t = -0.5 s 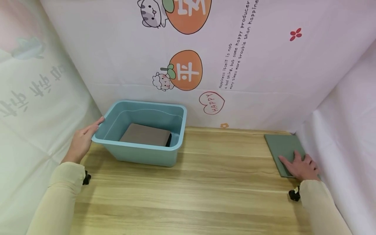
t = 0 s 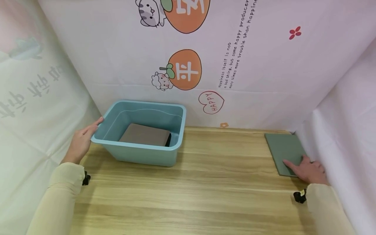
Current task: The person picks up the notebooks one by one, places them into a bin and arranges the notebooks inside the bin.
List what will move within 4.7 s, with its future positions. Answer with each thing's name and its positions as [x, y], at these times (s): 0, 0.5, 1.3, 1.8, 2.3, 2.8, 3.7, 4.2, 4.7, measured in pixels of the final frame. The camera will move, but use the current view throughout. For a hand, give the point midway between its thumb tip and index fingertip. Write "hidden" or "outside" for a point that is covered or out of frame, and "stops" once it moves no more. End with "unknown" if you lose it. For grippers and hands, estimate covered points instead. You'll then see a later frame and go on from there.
green notebook: [290, 155] [288, 154] [277, 150] [277, 150] [277, 150] [278, 148] [279, 146] [274, 139] [266, 133]
right hand: [301, 158] [300, 159] [294, 156] [293, 156] [294, 155] [299, 151] [301, 146] [298, 140] [293, 133]

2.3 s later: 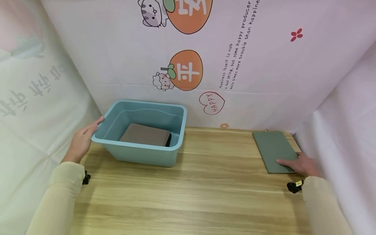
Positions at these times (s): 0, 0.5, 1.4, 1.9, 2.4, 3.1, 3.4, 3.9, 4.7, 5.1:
green notebook: [277, 151] [278, 149] [279, 147] [274, 140] [266, 134] [251, 128] [244, 125] [234, 123] [215, 121] [203, 120]
right hand: [294, 156] [299, 152] [301, 148] [298, 142] [293, 134] [278, 125] [271, 121] [261, 117] [240, 112] [228, 110]

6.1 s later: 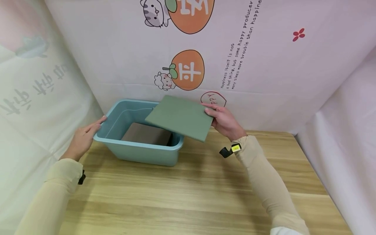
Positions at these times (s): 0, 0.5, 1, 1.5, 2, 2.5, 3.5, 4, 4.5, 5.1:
green notebook: [181, 117] [171, 115] [165, 115] [156, 116] [151, 115] [143, 114] [142, 120] [147, 126] [146, 136] [146, 136]
right hand: [207, 106] [196, 104] [188, 103] [180, 103] [175, 102] [168, 102] [163, 104] stops

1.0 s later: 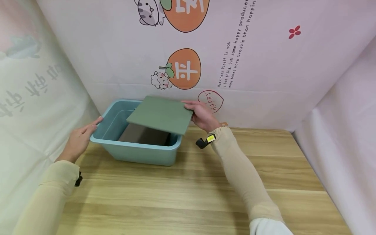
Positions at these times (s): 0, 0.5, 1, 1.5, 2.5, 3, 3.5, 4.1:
green notebook: [162, 114] [153, 116] [148, 115] [140, 114] [139, 120] [144, 126] [143, 136] [143, 136]
right hand: [185, 102] [177, 103] [171, 101] [165, 102] [160, 104] stops

